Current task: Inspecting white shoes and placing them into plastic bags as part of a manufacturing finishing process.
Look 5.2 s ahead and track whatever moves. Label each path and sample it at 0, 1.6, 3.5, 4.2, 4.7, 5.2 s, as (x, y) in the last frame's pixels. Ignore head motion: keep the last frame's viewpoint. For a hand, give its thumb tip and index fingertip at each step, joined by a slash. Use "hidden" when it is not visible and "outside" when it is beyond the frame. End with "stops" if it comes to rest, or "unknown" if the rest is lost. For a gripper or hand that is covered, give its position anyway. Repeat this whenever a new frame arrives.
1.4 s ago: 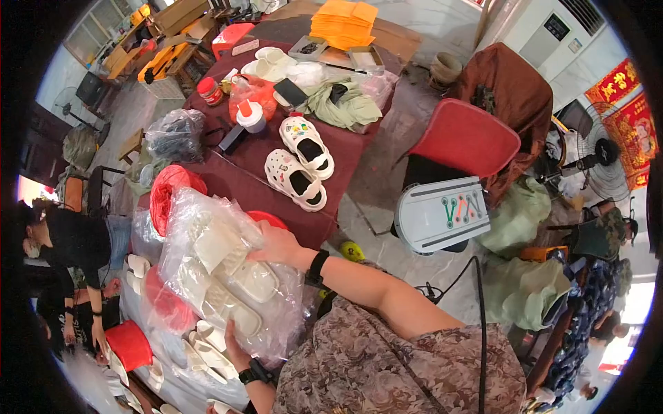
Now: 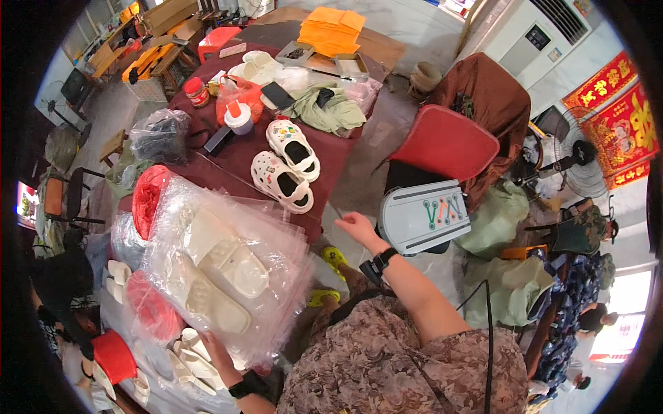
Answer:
stack of clear plastic bags with white slippers: (223, 271) (228, 262) (225, 318) (229, 311) (246, 284) (242, 277)
red plastic stool: hidden hidden (217, 252) (226, 242) (256, 181) (347, 143)
left hand: (207, 331)/(196, 324) (216, 305)/(219, 299) (236, 353)/(233, 346) (242, 344)/(240, 338) (247, 315)/(245, 310) (245, 308)/(238, 304)
right hand: (335, 222)/(345, 218) (252, 227)/(260, 201) (242, 277)/(215, 264) (263, 283)/(215, 250) (295, 240)/(258, 171) (359, 173)/(372, 110)

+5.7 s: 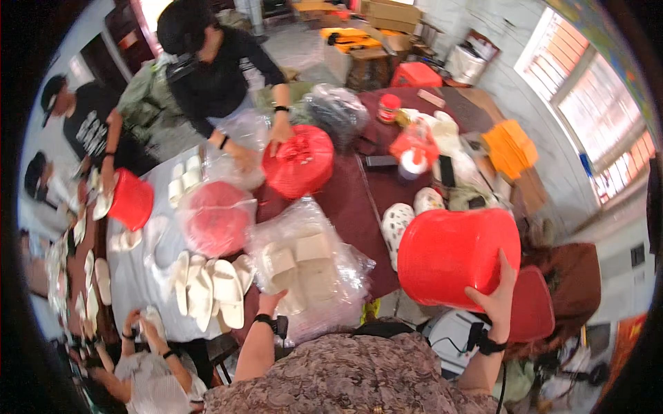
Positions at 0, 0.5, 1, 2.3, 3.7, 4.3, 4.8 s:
red plastic stool: (458, 259) (398, 243) (371, 225) (354, 181) (342, 155) (318, 160) (268, 217)
left hand: (285, 291)/(277, 287) (296, 296)/(285, 293) (300, 295)/(287, 294) (294, 306)/(290, 306) (296, 309)/(260, 308) (297, 274)/(257, 263) (249, 258)/(232, 252)
right hand: (467, 293)/(503, 251) (407, 288)/(428, 229) (372, 275)/(382, 213) (345, 201)/(351, 156) (335, 189)/(334, 137) (320, 185)/(317, 130) (273, 254)/(252, 237)

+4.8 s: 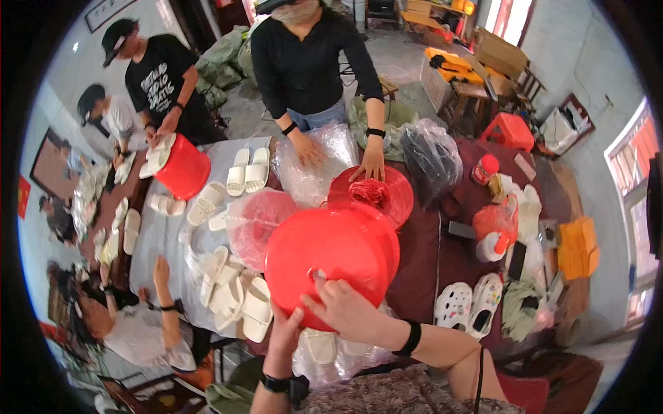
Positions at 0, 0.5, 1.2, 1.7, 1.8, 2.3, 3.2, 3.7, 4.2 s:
stack of clear plastic bags with white slippers: (337, 352) (337, 352) (337, 352) (337, 352) (337, 352) (337, 352) (337, 352) (337, 352) (333, 309)
red plastic stool: (331, 264) (315, 272) (294, 277) (293, 228) (296, 221) (336, 189) (352, 187) (374, 190) (374, 190)
red twine spool: (371, 195) (371, 195) (370, 198) (377, 198) (379, 200) (407, 255) (417, 270) (422, 266) (424, 269)
red twine spool in clear wrap: (259, 226) (259, 226) (259, 226) (259, 226) (259, 226) (259, 226) (259, 226) (259, 226) (274, 229)
left hand: (298, 307)/(280, 286) (270, 320)/(286, 315) (245, 333)/(252, 315) (235, 282)/(250, 266) (236, 270)/(250, 256) (291, 200)/(302, 202) (307, 186)/(315, 194) (287, 253)/(272, 248) (291, 263)/(272, 232)
right hand: (326, 318)/(310, 294) (302, 327)/(297, 313) (387, 232)/(391, 219) (367, 228)/(367, 207) (371, 233)/(369, 213) (405, 293)/(408, 266) (413, 311)/(418, 283) (410, 314)/(415, 286) (356, 323)/(395, 306)

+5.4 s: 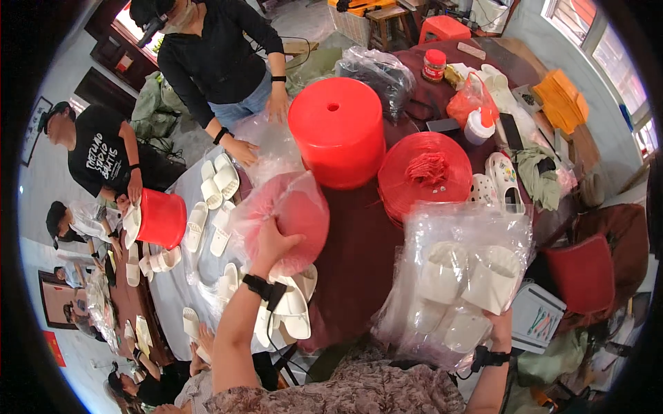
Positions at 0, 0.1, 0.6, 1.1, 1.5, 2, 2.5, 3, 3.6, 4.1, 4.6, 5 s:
stack of clear plastic bags with white slippers: (461, 285) (473, 282) (526, 260) (530, 268) (539, 277) (551, 288) (548, 399) (566, 372) (580, 335) (592, 352) (575, 369) (589, 336)
red twine spool: (425, 175) (425, 175) (425, 175) (424, 174) (424, 204) (454, 228) (464, 239) stops
red twine spool in clear wrap: (284, 223) (304, 228) (351, 270) (342, 273) (342, 273) (342, 273) (342, 273) (342, 273) (342, 273) (342, 273) (342, 273) hidden
gray plastic board with colored markings: (536, 318) (536, 318) (536, 318) (536, 318) (536, 318) (538, 319) (542, 322) (524, 316) (530, 318) (538, 326) (522, 368) (404, 296)
left hand: (304, 239)/(275, 213) (327, 249)/(294, 219) (370, 316)/(358, 283) (439, 221)/(433, 177) (447, 236)/(436, 205) (467, 271)/(463, 237) (508, 335)/(507, 307) (499, 314)/(483, 303) (510, 323)/(499, 311) (524, 333)/(506, 311) (491, 406)/(472, 355) (298, 337)/(301, 301)
right hand: (483, 309)/(491, 292) (494, 307)/(500, 291) (538, 293)/(543, 280) (540, 305)/(547, 291) (546, 309)/(553, 298) (549, 325)/(561, 311) outside (562, 372)/(562, 366) (569, 379)/(567, 376) (575, 392)/(569, 387) (570, 368)/(568, 358) (577, 369)/(579, 353)

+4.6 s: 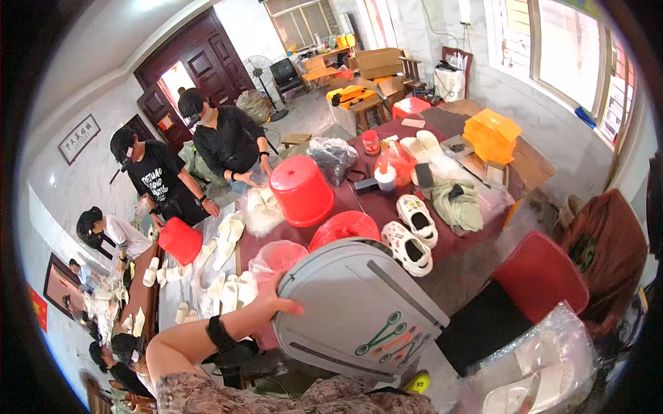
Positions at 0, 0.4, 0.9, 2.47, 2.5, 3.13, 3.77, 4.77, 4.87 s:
stack of clear plastic bags with white slippers: (530, 378) (490, 308) (374, 192) (338, 246) (336, 247) (332, 243) (300, 249) stops
gray plastic board with colored markings: (357, 308) (290, 262) (302, 261) (294, 267) (293, 268) (306, 247) stops
left hand: (303, 308)/(300, 272) (233, 272)/(244, 262) (254, 281)/(265, 278) (253, 289)/(264, 288) (252, 287)/(263, 286) (267, 261)/(254, 257) (278, 277)/(261, 275) (297, 271)/(268, 251) (297, 274)/(268, 252)
right hand: (525, 380)/(527, 372) (495, 358)/(505, 346) (411, 233)/(415, 224) (369, 239)/(374, 230) (366, 236)/(372, 228) (359, 231)/(367, 214) (324, 236)/(333, 226) (426, 254)/(431, 236) (428, 253)/(430, 238)

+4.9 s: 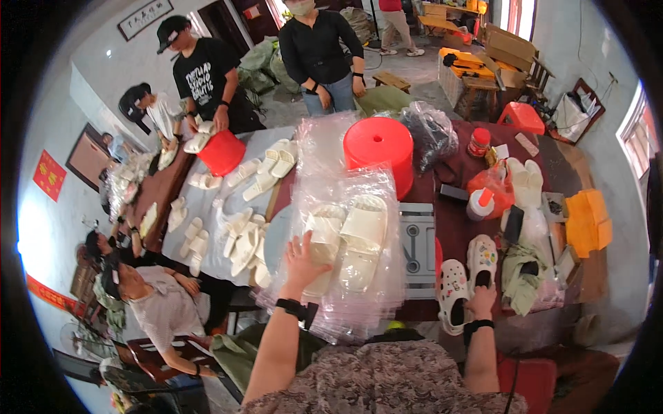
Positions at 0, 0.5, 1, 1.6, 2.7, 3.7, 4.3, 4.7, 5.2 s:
white clog with charms: (453, 296) (460, 291) (425, 339) (172, 356) outside (193, 398) (186, 384) (188, 381) (202, 390)
white clog with charms: (482, 266) (487, 266) (512, 274) (207, 304) (216, 385) (208, 343) (204, 339) (206, 346) (202, 350)
left hand: (331, 266)/(309, 230) (327, 263)/(307, 227) (329, 270)/(296, 237) (250, 393)/(211, 359) outside outside outside/(259, 412) (250, 411)/(258, 409) outside/(263, 412)
right hand: (468, 304)/(480, 290) (477, 297)/(483, 292) (485, 309)/(494, 300) (238, 351)/(236, 338) (224, 376)/(222, 370) (225, 339)/(222, 336) (224, 349)/(221, 347) (226, 354)/(225, 352) (224, 351)/(225, 341)

